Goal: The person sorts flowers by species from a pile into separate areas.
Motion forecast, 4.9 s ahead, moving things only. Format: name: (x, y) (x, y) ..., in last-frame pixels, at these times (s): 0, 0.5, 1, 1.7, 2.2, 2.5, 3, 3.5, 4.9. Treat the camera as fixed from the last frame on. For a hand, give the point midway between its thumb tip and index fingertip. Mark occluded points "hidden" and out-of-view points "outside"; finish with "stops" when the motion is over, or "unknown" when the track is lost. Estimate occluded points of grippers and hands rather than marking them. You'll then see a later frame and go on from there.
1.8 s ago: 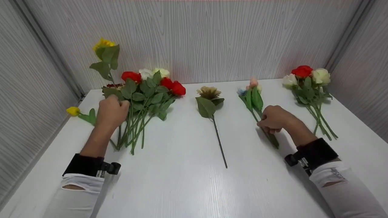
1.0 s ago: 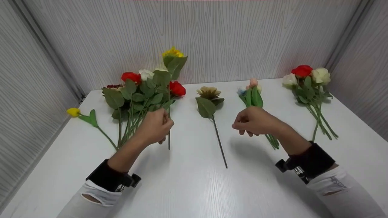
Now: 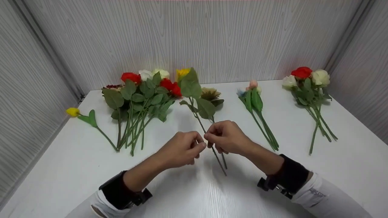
yellow sunflower: (198, 116) (198, 117) (202, 120) stops
red rose: (131, 108) (131, 108) (131, 108) (127, 110) (127, 107) (124, 96) (147, 92) (187, 108) (228, 89)
left hand: (201, 143) (152, 109) (132, 121) (131, 130) (129, 127) (131, 118) (154, 117) (187, 134) (151, 108)
right hand: (204, 136) (205, 131) (210, 134) (212, 138) (212, 140) (213, 143) (203, 137) (193, 131) (225, 103)

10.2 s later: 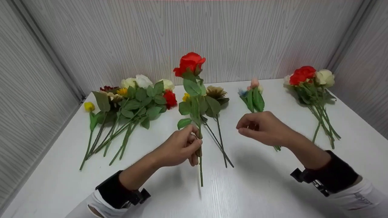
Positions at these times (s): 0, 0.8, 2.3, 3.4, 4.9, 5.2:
red rose: (198, 115) (202, 119) (224, 103) (273, 87) hidden (319, 100)
cream rose: (139, 111) (139, 111) (139, 111) (138, 112) (131, 103) (133, 98)
left hand: (200, 138) (209, 144) (180, 118) (133, 118) (126, 114) (130, 108)
right hand: (236, 129) (216, 167) (227, 146) (266, 108) unknown

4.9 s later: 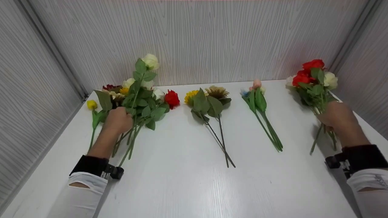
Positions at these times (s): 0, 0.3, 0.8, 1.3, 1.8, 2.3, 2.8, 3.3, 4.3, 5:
red rose: hidden (322, 101) (327, 105) (331, 108) stops
cream rose: (134, 102) (136, 97) (150, 89) (157, 89) (169, 91) (185, 96) (208, 105) (230, 114) (252, 109) (276, 91)
left hand: (128, 113) (133, 107) (145, 105) (153, 107) (162, 110) (178, 118) (195, 130) (210, 145) (216, 156) (214, 154)

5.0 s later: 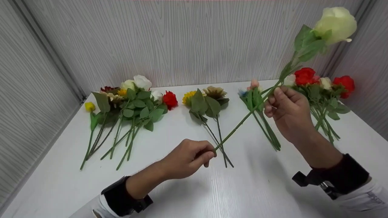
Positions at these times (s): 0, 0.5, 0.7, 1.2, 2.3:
cream rose: (272, 90) (268, 88) (269, 85) (264, 80) (318, 68)
left hand: (212, 154) (214, 159) (214, 159) (197, 136) (114, 96)
right hand: (270, 92) (236, 120) (236, 124) (247, 116) (301, 86)

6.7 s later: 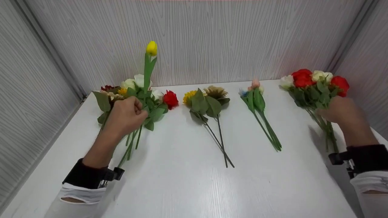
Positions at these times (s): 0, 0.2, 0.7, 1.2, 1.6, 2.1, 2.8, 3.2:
yellow tulip: (145, 94) (156, 98) (179, 109) (184, 111) (194, 111) (215, 129) (232, 141) (245, 122)
left hand: (140, 109) (149, 113) (170, 126) (174, 127) (185, 130) (204, 149) (214, 163) (209, 170)

